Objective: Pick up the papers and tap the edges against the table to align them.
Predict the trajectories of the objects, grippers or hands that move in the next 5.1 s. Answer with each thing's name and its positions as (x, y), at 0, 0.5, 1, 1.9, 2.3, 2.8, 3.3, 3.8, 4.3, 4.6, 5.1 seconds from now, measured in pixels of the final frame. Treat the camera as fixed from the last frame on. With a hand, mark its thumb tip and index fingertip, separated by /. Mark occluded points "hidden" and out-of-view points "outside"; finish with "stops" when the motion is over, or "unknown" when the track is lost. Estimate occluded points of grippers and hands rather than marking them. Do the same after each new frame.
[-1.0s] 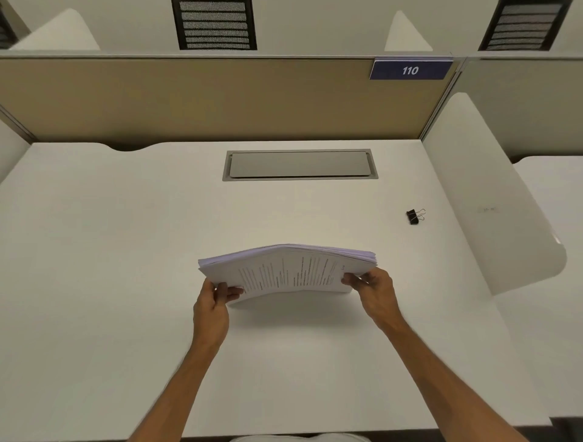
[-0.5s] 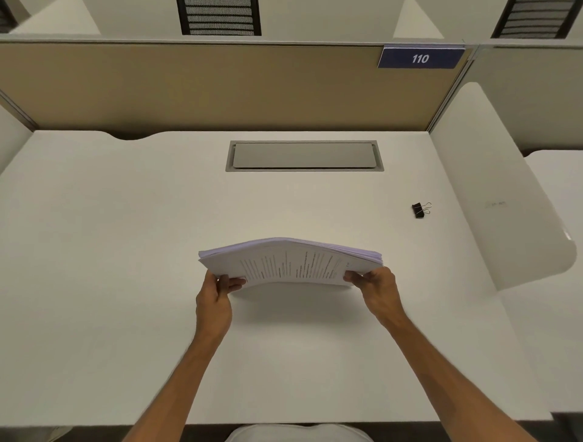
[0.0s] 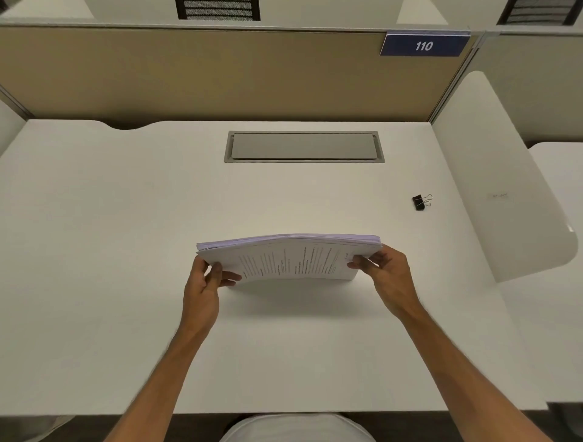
stack of printed papers: (290, 259) (290, 258) (290, 256) (290, 248) (290, 247) (289, 249) (287, 266) (287, 281) (296, 261) (318, 260) (337, 283)
left hand: (214, 264)/(220, 253) (217, 257)/(224, 249) (209, 255)/(220, 247) (212, 262)/(224, 257) (212, 266)/(225, 257) (210, 263)/(222, 254) (203, 249)/(220, 244) (224, 229)/(233, 238) (251, 195)/(254, 196) (256, 206)/(248, 208) (278, 229)/(276, 227)
right hand: (355, 262)/(352, 246) (347, 259)/(355, 238) (362, 250)/(355, 242) (360, 256)/(353, 244) (359, 258)/(351, 248) (359, 257)/(353, 247) (359, 266)/(348, 255) (307, 253)/(306, 206) (318, 235)/(311, 226) (355, 243)/(347, 230) (375, 268)/(368, 254)

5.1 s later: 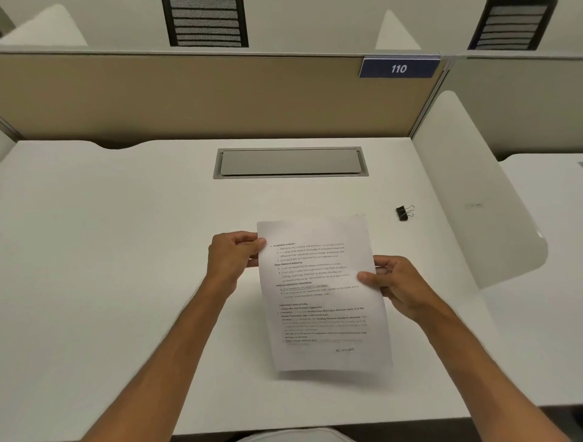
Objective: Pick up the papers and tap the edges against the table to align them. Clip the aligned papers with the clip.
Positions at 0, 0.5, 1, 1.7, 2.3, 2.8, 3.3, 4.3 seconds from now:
stack of printed papers: (322, 293) (346, 307) (372, 296) (374, 291) (374, 289) (375, 289) (376, 286) (373, 272)
black binder clip: (403, 213) (403, 213) (403, 213) (403, 212) (361, 214) (350, 222) (342, 224) (323, 215)
left hand: (264, 243)/(262, 240) (297, 256)/(292, 251) (327, 245)/(322, 241) (330, 241)/(325, 237) (331, 241)/(327, 237) (334, 238)/(329, 235) (335, 238)/(333, 234) (322, 231)/(318, 227)
right hand: (358, 278)/(352, 264) (373, 285)/(374, 278) (400, 276)/(407, 275) (409, 206)/(414, 209) (371, 215)/(370, 200) (357, 218)/(354, 208) (348, 220)/(344, 208) (413, 277)/(407, 273)

